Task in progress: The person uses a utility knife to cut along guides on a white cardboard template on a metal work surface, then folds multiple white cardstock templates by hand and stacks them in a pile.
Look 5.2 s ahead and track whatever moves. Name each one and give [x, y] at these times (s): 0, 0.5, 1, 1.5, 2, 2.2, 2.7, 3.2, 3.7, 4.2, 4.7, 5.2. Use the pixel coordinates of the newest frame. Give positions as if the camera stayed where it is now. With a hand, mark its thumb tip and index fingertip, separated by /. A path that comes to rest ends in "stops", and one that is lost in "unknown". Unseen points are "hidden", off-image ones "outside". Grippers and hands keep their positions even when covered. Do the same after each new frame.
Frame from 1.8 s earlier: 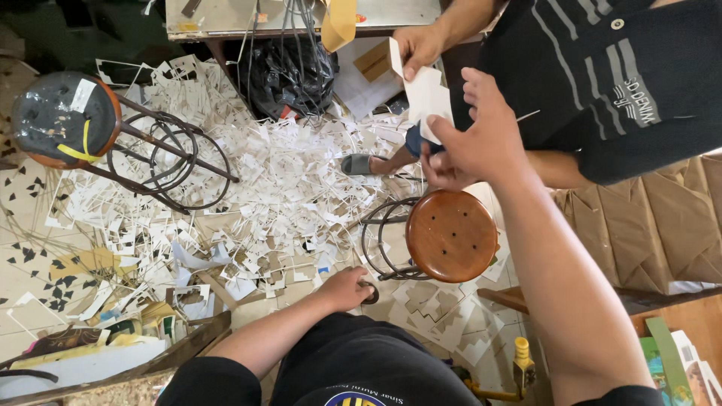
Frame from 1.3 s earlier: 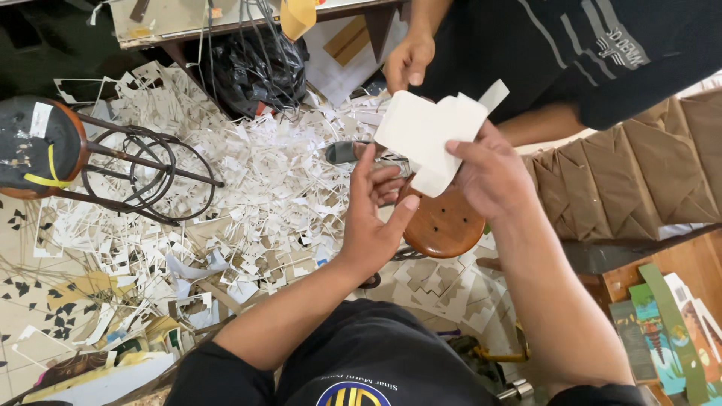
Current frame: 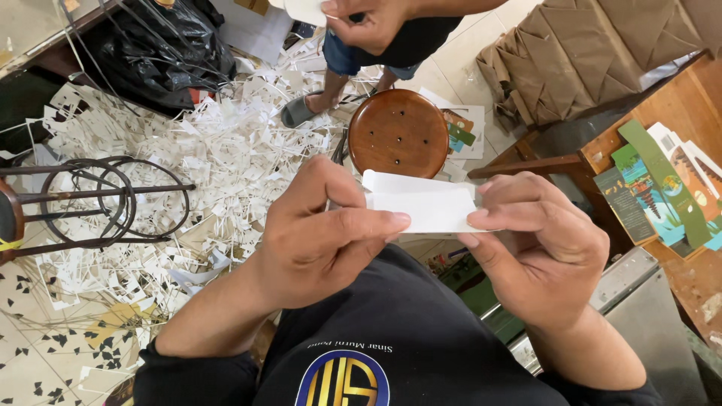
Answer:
white die-cut box template: [420, 205] [420, 199] [413, 200] [372, 184] [296, 268] [235, 279] outside outside outside outside outside outside
left hand: [389, 225]/[404, 225] [383, 235]/[401, 235] [388, 222]/[392, 213] [357, 210]/[359, 188] [318, 259]/[318, 237] [262, 259]/[262, 246] [44, 271]/[3, 249] [2, 266]/[9, 258] [82, 321]/[87, 321] outside outside outside
right hand: [463, 238]/[477, 226] [465, 243]/[477, 233] [448, 214]/[452, 210] [428, 202]/[440, 182] [385, 214]/[393, 212] [330, 212]/[337, 202] [74, 180]/[65, 165] outside outside outside outside outside

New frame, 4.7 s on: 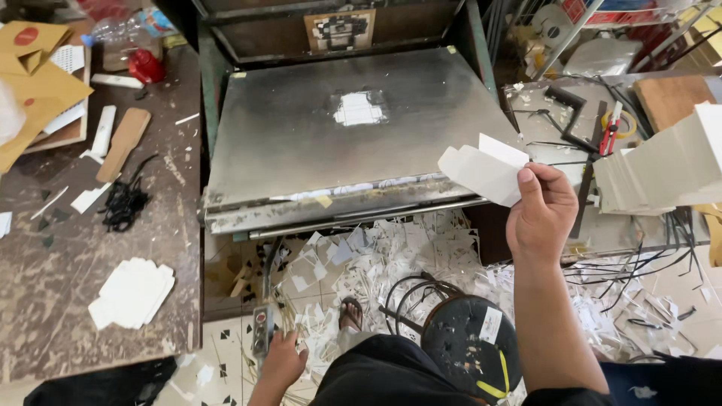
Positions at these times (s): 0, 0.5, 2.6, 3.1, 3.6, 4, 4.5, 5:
white die-cut box template: [485, 170] [474, 118] [553, 129] [543, 134] [539, 117] [522, 96] [539, 95] [588, 163]
left hand: [314, 356]/[303, 338] [305, 267]/[303, 270] outside unknown
right hand: [527, 178]/[534, 176] [510, 139]/[513, 134] [564, 144]/[578, 140] [552, 152]/[564, 146] [547, 137]/[551, 133] [518, 137]/[533, 129] [542, 126]/[551, 122] [605, 178]/[612, 175]

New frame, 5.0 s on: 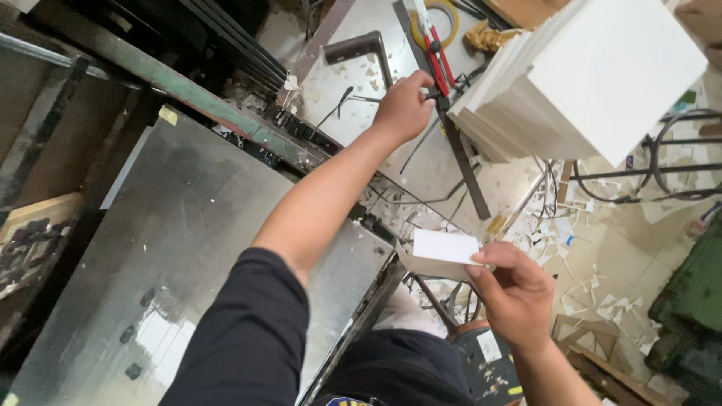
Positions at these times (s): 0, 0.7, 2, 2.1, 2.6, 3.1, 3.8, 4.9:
white die-cut box template: [441, 254] [466, 248] [161, 396] [152, 402] [169, 394] [212, 391] outside outside
red utility knife: [435, 54] hidden outside outside outside [127, 388] [140, 354] [159, 345]
left hand: [433, 104]/[433, 93] [423, 47]/[407, 15] outside outside outside [138, 394]/[139, 396] [155, 358]/[146, 368] [178, 348]/[157, 363]
right hand: [473, 275]/[478, 268] [503, 251]/[515, 242] [185, 387]/[186, 373] [182, 396]/[183, 381] [192, 395]/[191, 381] [231, 384]/[221, 369] [172, 394]/[155, 354] [169, 390]/[154, 342]

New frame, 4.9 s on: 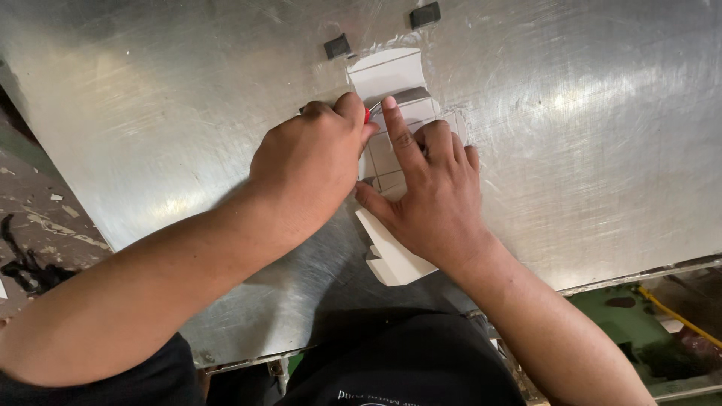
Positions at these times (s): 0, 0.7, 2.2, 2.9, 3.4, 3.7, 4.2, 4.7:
white die-cut box template: [391, 250] [391, 250] [400, 239] [461, 375] outside outside outside outside
red utility knife: [369, 114] [358, 123] [329, 212] [371, 380] outside [362, 399] outside outside
left hand: [374, 134]/[337, 134] [364, 143]/[326, 148] [364, 254]/[337, 231] [429, 388]/[426, 357] outside outside/[410, 364] outside outside
right hand: [352, 191]/[392, 110] [353, 196]/[378, 121] [444, 250]/[467, 183] [482, 351]/[503, 326] outside/[523, 404] outside/[551, 345] outside/[521, 403] outside/[553, 370]

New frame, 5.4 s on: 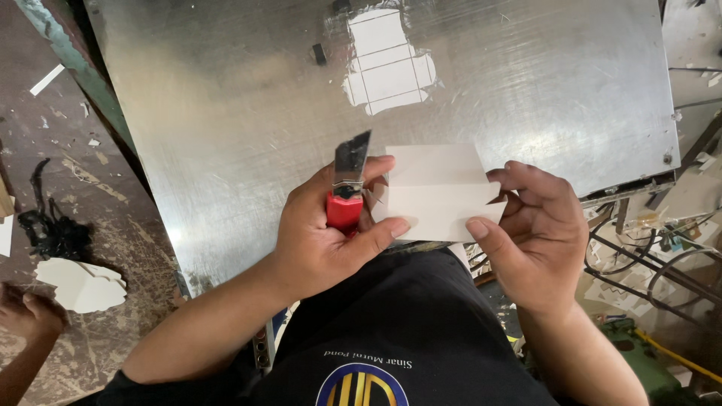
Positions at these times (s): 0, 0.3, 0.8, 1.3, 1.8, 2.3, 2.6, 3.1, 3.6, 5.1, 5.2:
white die-cut box template: [437, 194] [442, 210] [443, 209] [437, 209] [442, 213] [444, 217] [442, 223] [438, 220] [436, 232] hidden hidden
red utility knife: [346, 197] [365, 215] [362, 214] [350, 180] [360, 198] [352, 198] [356, 205] [343, 183] [338, 189] [230, 85] [388, 80]
left hand: [403, 233]/[391, 174] [405, 241]/[412, 197] [405, 226]/[401, 203] [399, 222]/[392, 204] [408, 248]/[398, 176] [409, 246]/[396, 178] [416, 249]/[367, 234] [384, 218]/[389, 194] [378, 218]/[386, 196] [296, 99]/[310, 83] [407, 105]/[411, 61]
right hand: [475, 227]/[511, 177] [468, 237]/[485, 190] [467, 228]/[478, 209] [446, 256]/[481, 193] [456, 253]/[481, 193] [455, 249]/[479, 193] [462, 244]/[472, 198] [487, 254]/[468, 193] [487, 256]/[464, 196] outside outside

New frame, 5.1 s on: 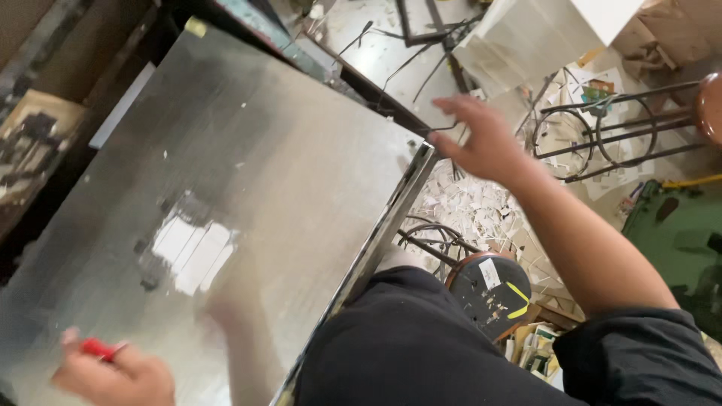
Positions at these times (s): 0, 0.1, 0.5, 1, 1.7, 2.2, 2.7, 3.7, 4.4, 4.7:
red utility knife: [98, 350] [196, 256] [402, 76] [422, 66] [396, 77] stops
square white cardstock sheet: [609, 14] [609, 14] [609, 14] outside [403, 70] [238, 197] [201, 255] [180, 252] [107, 267] [143, 348]
left hand: [148, 318]/[148, 302] [207, 266]/[185, 243] [393, 93]/[395, 77] [428, 78]/[419, 58] [443, 63]/[408, 48] [225, 275]/[159, 249] [219, 314]/[188, 316] outside outside outside
right hand: [435, 142]/[431, 111] [517, 83]/[523, 57] [590, 53]/[600, 29] [609, 34]/[603, 40] [481, 100]/[475, 99] [326, 206]/[317, 150] [256, 246]/[251, 234] [237, 256]/[233, 234] [144, 240]/[166, 247] [146, 300]/[176, 306]

